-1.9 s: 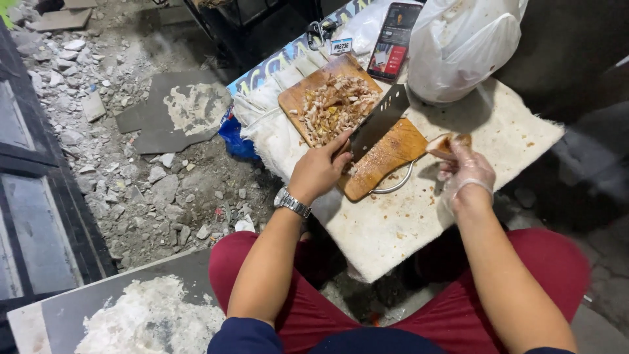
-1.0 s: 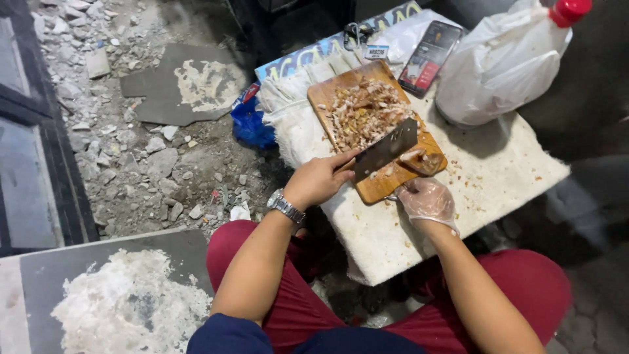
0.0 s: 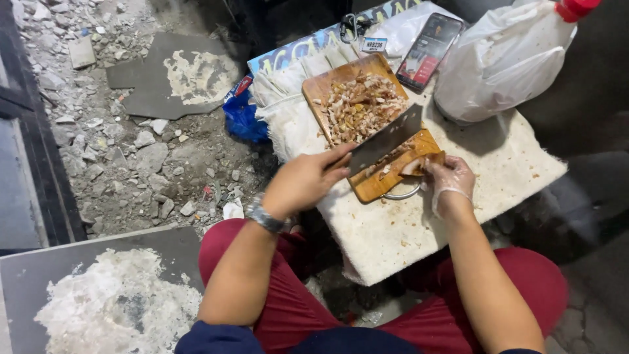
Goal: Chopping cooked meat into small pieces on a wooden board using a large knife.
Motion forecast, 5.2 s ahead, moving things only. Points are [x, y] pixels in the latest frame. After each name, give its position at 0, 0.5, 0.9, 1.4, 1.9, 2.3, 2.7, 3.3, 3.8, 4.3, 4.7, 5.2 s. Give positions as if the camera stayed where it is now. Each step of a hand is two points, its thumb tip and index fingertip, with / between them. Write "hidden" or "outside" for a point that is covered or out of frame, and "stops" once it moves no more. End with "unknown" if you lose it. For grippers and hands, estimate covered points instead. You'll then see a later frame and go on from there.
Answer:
large steel cleaver: [384, 140] [383, 143] [414, 145] [405, 132] [444, 137] [447, 148] [457, 141] [447, 146] [444, 137] [455, 133] [458, 130] [459, 127]
chunk of cooked meat: [421, 164] [455, 158] [474, 156] [419, 161] [414, 170] stops
left hand: [349, 174]/[356, 147] [349, 170]/[354, 145] [392, 178]/[394, 151] [375, 171]/[379, 143] [401, 179]/[413, 153] [403, 184]/[423, 161] [407, 180]/[426, 156] [403, 181]/[421, 160] [402, 171]/[421, 148] [407, 167]/[428, 145] [408, 161]/[428, 138] [408, 163]/[427, 140]
right hand: [425, 162]/[438, 160] [466, 157]/[474, 166] [487, 155]/[492, 166] [436, 159]/[437, 168] [429, 167]/[431, 174] [424, 167]/[430, 172] [423, 166]/[428, 170] [423, 167]/[429, 171] stops

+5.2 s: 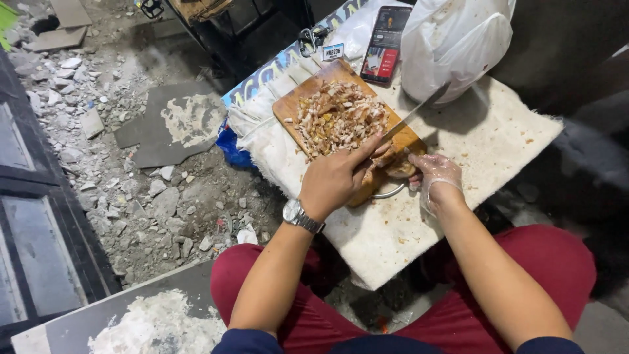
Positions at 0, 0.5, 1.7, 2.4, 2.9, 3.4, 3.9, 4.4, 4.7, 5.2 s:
large steel cleaver: [409, 118] [409, 134] [401, 126] [421, 111] [406, 123] [410, 121] [410, 129] [411, 128] [430, 109] [420, 110]
left hand: [370, 164]/[382, 138] [373, 174]/[385, 147] [363, 163]/[374, 137] [376, 168]/[385, 138] [377, 176]/[382, 147] [378, 169]/[385, 141] [379, 170]/[389, 143] [378, 167]/[390, 142] [375, 162]/[389, 135] [369, 165]/[381, 138]

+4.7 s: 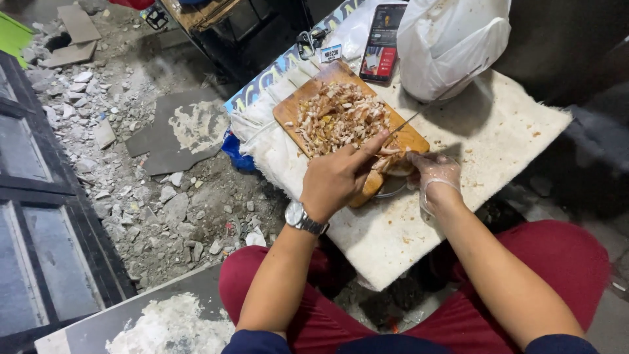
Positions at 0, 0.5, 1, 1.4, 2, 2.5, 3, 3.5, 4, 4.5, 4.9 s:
large steel cleaver: [427, 106] [417, 107] [399, 131] [413, 122] [406, 125] [408, 120] [421, 119] [410, 141] [409, 131] [414, 132] [401, 134]
left hand: [374, 161]/[387, 134] [367, 164]/[378, 138] [366, 181]/[373, 154] [377, 178]/[383, 148] [377, 173]/[384, 145] [374, 170]/[379, 141] [380, 171]/[386, 140] [379, 178]/[366, 172] [388, 158]/[366, 160] [389, 160]/[366, 163] [381, 164]/[359, 167]

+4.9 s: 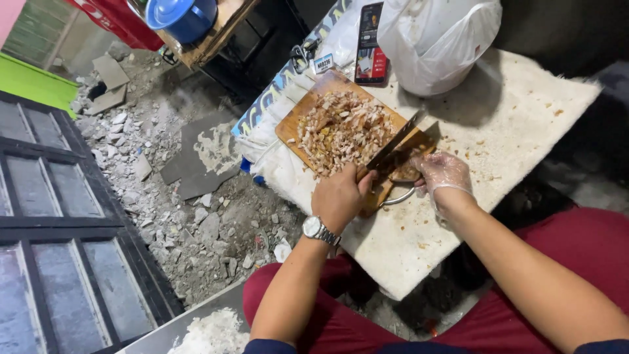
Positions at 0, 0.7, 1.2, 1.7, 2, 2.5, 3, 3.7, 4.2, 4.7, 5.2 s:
large steel cleaver: [394, 142] [390, 121] [391, 140] [393, 144] [400, 128] [404, 133] [396, 145] [401, 123] [379, 125] [343, 115] [330, 123]
left hand: [377, 175]/[357, 180] [368, 172]/[347, 179] [375, 175]/[354, 182] [378, 175]/[360, 181] [381, 176]/[363, 180] [385, 180]/[367, 185] [384, 178]/[367, 183] [383, 172]/[363, 179] [361, 170]/[343, 180] [327, 165]/[315, 178] [317, 169]/[308, 181]
right hand: [414, 161]/[420, 164] [411, 160]/[417, 162] [410, 163]/[419, 163] [411, 163]/[420, 163] [409, 163]/[416, 163] [407, 166]/[415, 165] [403, 169]/[410, 168] [408, 170]/[415, 168] [412, 162]/[421, 159] [401, 127]/[404, 126] [395, 132]/[398, 127]

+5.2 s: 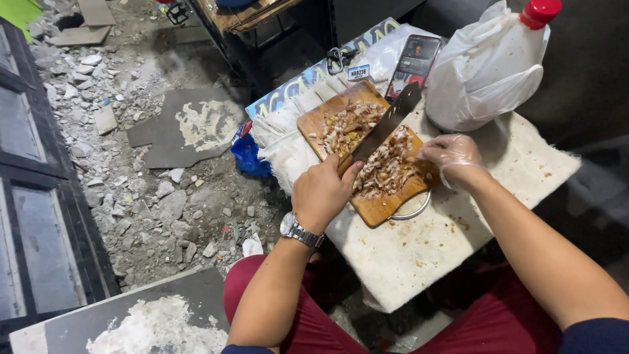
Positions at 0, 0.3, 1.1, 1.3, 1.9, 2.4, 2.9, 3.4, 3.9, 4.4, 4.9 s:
large steel cleaver: [385, 126] [393, 139] [401, 153] [426, 140] [430, 160] [427, 157] [413, 148] [421, 162] [441, 138] [413, 156] [422, 154]
chunk of cooked meat: hidden hidden hidden hidden hidden hidden hidden hidden [439, 195] [459, 182] [415, 182]
left hand: [361, 165]/[342, 176] [374, 178]/[356, 184] [378, 182]/[360, 186] [397, 181]/[374, 183] [407, 188]/[385, 189] [404, 191]/[379, 192] [388, 182]/[366, 186] [411, 186]/[388, 185] [406, 180]/[384, 184] [393, 189]/[372, 193] [398, 185]/[375, 189]
right hand: [419, 153]/[420, 150] [442, 152]/[442, 147] [404, 183]/[414, 177] [402, 192]/[412, 185] [410, 193]/[412, 187] [410, 208]/[413, 199] [400, 194]/[405, 189] [419, 190]/[425, 188] [428, 182]/[433, 184] [458, 177]/[468, 166] [425, 181]/[432, 175]

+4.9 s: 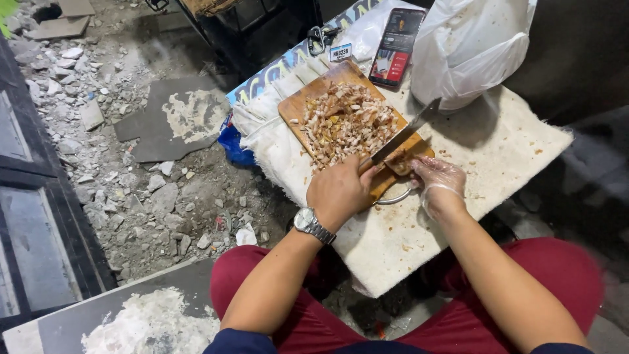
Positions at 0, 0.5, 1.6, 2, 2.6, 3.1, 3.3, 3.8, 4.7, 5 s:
large steel cleaver: [404, 135] [413, 145] [422, 132] [427, 133] [435, 118] [408, 130] [412, 132] [437, 119] [428, 123] [430, 140]
left hand: [380, 169]/[358, 174] [393, 174]/[373, 177] [399, 165]/[376, 164] [396, 170]/[374, 169] [395, 162]/[372, 161] [379, 166]/[356, 169] [383, 168]/[361, 170] [394, 163]/[372, 162] [392, 161]/[370, 160] [399, 167]/[381, 166]

